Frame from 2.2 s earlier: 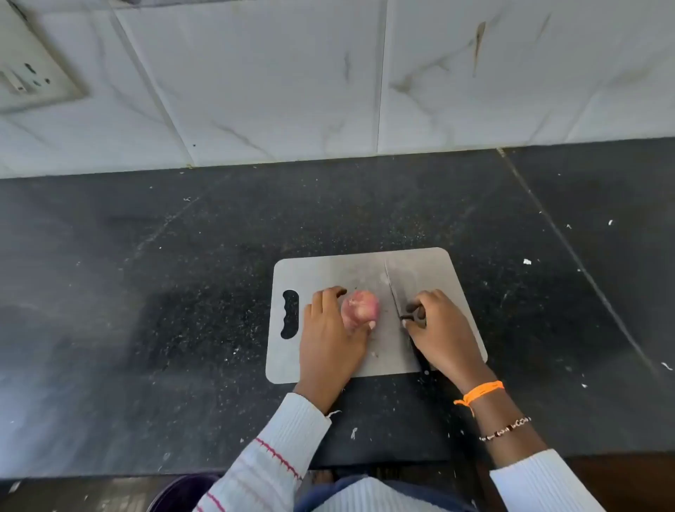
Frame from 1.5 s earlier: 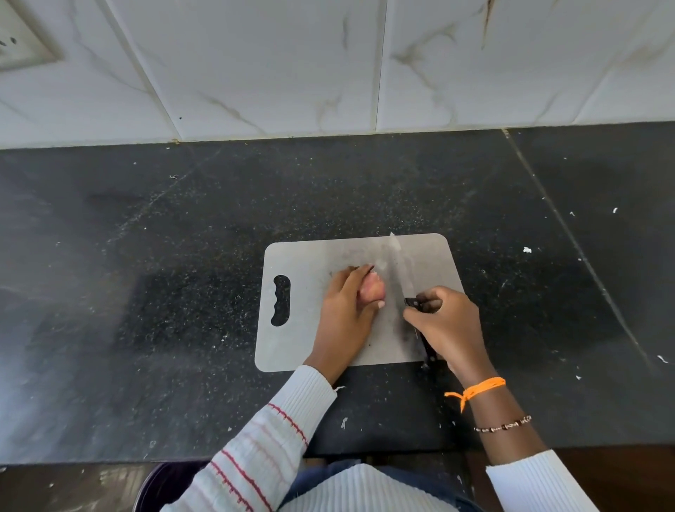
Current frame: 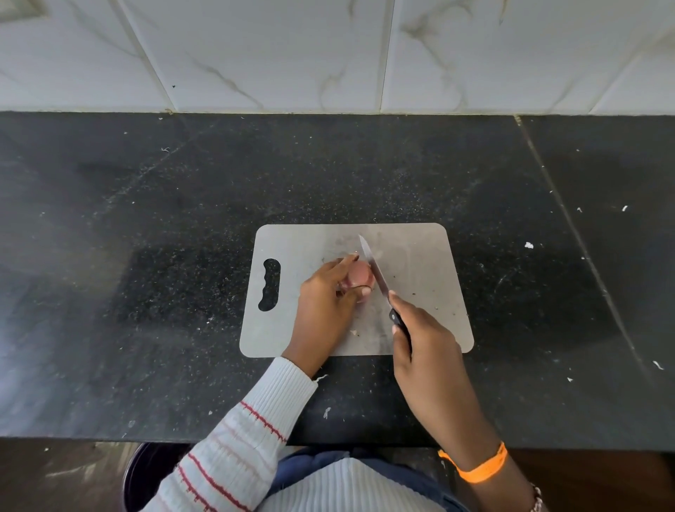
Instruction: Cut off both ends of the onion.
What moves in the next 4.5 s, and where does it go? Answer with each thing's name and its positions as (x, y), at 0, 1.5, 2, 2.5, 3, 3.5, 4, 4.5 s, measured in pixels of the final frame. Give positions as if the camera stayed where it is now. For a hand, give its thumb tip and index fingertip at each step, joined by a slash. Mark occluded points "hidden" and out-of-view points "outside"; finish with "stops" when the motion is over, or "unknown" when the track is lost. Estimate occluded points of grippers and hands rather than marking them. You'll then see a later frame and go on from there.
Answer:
red onion: (358, 276) (353, 281) (343, 296) (342, 292) (348, 280) (355, 281) (358, 278) (360, 277)
black-handled kitchen knife: (386, 296) (372, 293) (381, 261) (390, 257) (383, 257) (395, 275) (389, 298) (387, 294)
left hand: (364, 288)/(355, 250) (370, 290)/(350, 258) (345, 283)/(345, 274) (335, 267)/(346, 281) (353, 278)/(349, 257) (354, 286)/(352, 251) (365, 286)/(355, 248) (363, 285)/(359, 249)
right hand: (391, 327)/(387, 286) (376, 329)/(374, 288) (362, 290)/(373, 264) (378, 281)/(383, 261) (366, 282)/(376, 263) (399, 294)/(393, 268) (398, 339)/(393, 292) (394, 338)/(390, 289)

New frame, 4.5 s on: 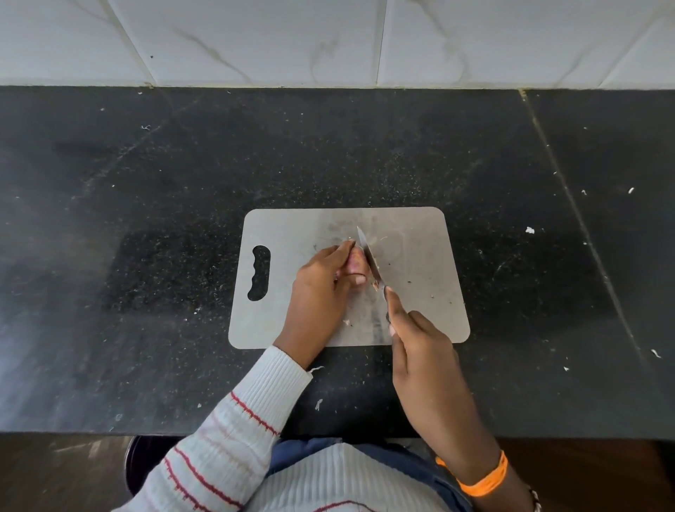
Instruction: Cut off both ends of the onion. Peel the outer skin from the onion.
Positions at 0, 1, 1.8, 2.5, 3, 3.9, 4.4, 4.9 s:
red onion: (353, 265) (354, 266) (346, 253) (330, 259) (318, 264) (325, 245) (340, 263) (346, 267)
black-handled kitchen knife: (381, 285) (369, 275) (363, 284) (328, 291) (326, 310) (320, 299) (380, 267) (355, 255)
left hand: (356, 274)/(352, 236) (351, 274)/(347, 235) (329, 241)/(350, 248) (317, 237)/(348, 258) (324, 260)/(318, 245) (312, 222)/(338, 250) (327, 243)/(343, 257) (342, 248)/(354, 251)
right hand: (388, 330)/(384, 279) (374, 319)/(373, 269) (374, 326)/(375, 270) (358, 317)/(362, 262) (360, 325)/(352, 268) (353, 333)/(357, 280) (395, 285)/(396, 257) (337, 286)/(343, 247)

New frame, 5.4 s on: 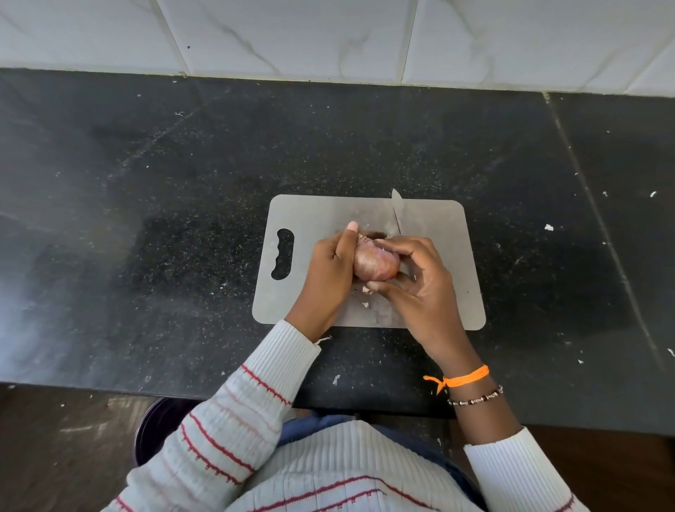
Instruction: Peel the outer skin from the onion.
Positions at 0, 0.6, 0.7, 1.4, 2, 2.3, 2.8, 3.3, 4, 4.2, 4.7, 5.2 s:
red onion: (376, 260) (398, 259) (401, 259) (399, 256) (386, 249) (389, 256) (384, 262) (388, 262) (387, 263) (393, 259) (395, 268) (396, 266)
left hand: (353, 224)/(379, 240) (355, 229)/(365, 255) (354, 230)/(361, 243) (387, 240)/(393, 220) (395, 263)/(383, 225) (376, 251)/(378, 232) (368, 262)/(366, 243) (370, 257)/(368, 241) (354, 245)/(362, 239) (339, 244)/(349, 236) (395, 265)/(386, 249) (392, 259)/(388, 248)
right hand: (365, 284)/(378, 243) (412, 245)/(391, 238) (422, 248)/(396, 238) (420, 236)/(398, 238) (402, 250)/(397, 228) (398, 259)/(398, 230) (384, 268)/(391, 236) (387, 269)/(396, 237) (398, 270)/(396, 238) (408, 266)/(402, 235) (403, 269)/(395, 240) (403, 268)/(401, 239)

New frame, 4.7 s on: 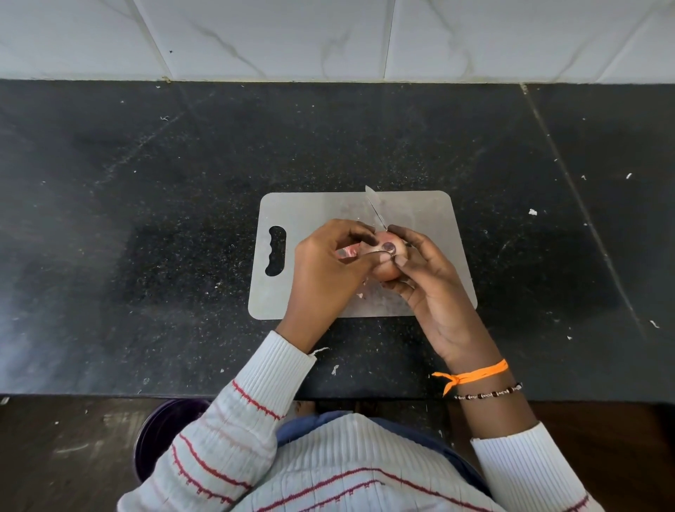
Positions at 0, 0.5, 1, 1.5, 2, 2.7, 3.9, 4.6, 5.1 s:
left hand: (386, 253)/(377, 237) (383, 247)/(379, 236) (355, 242)/(360, 237) (339, 237)/(348, 233) (364, 238)/(362, 237) (377, 245)/(376, 229) (356, 238)/(363, 232) (346, 238)/(352, 225) (356, 249)/(361, 243)
right hand: (394, 257)/(385, 229) (394, 255)/(391, 228) (388, 254)/(387, 226) (406, 252)/(398, 224) (405, 247)/(396, 221) (400, 249)/(389, 224) (396, 255)/(387, 227) (410, 248)/(397, 222) (408, 247)/(400, 220)

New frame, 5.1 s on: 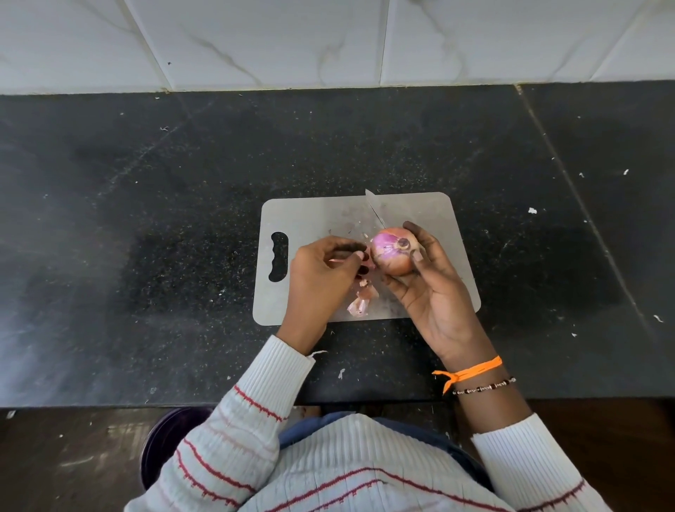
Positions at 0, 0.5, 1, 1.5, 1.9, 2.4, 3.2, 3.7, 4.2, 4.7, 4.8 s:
red onion: (394, 251) (383, 253) (380, 252) (396, 252) (407, 255) (397, 261) (392, 266) (389, 265) stops
left hand: (359, 252)/(363, 246) (363, 254)/(362, 247) (346, 258)/(355, 250) (353, 253)/(354, 254) (342, 259)/(355, 251) (383, 254)/(377, 238) (375, 262)/(369, 252) (363, 259)/(365, 248) (367, 264)/(365, 260) (369, 261)/(367, 248) (369, 260)/(368, 249)
right hand: (410, 249)/(402, 223) (396, 250)/(390, 224) (391, 250)/(387, 225) (416, 248)/(398, 229) (421, 243)/(402, 232) (392, 265)/(390, 237) (382, 271)/(383, 240) (382, 271)/(381, 241) (374, 274)/(377, 242) stops

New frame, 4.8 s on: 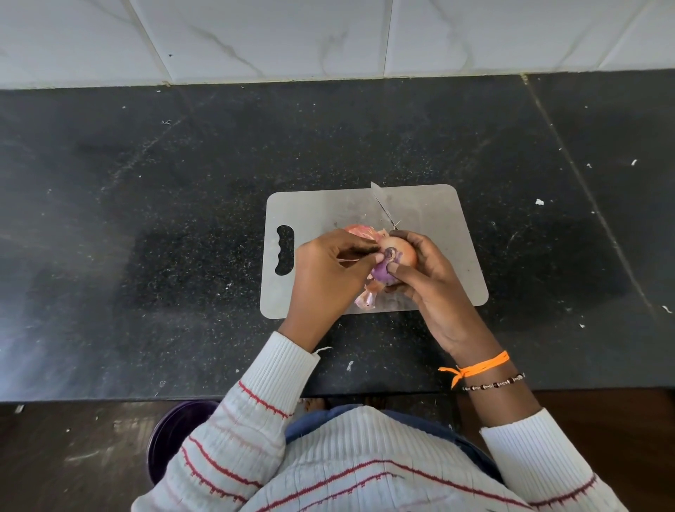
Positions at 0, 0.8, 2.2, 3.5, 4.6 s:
left hand: (377, 252)/(376, 241) (364, 247)/(363, 241) (380, 259)/(380, 252) (378, 256)/(379, 247) (355, 246)/(364, 247)
right hand: (384, 267)/(387, 236) (387, 268)/(388, 237) (381, 279)/(392, 237) (382, 278)/(390, 238) (399, 263)/(400, 228)

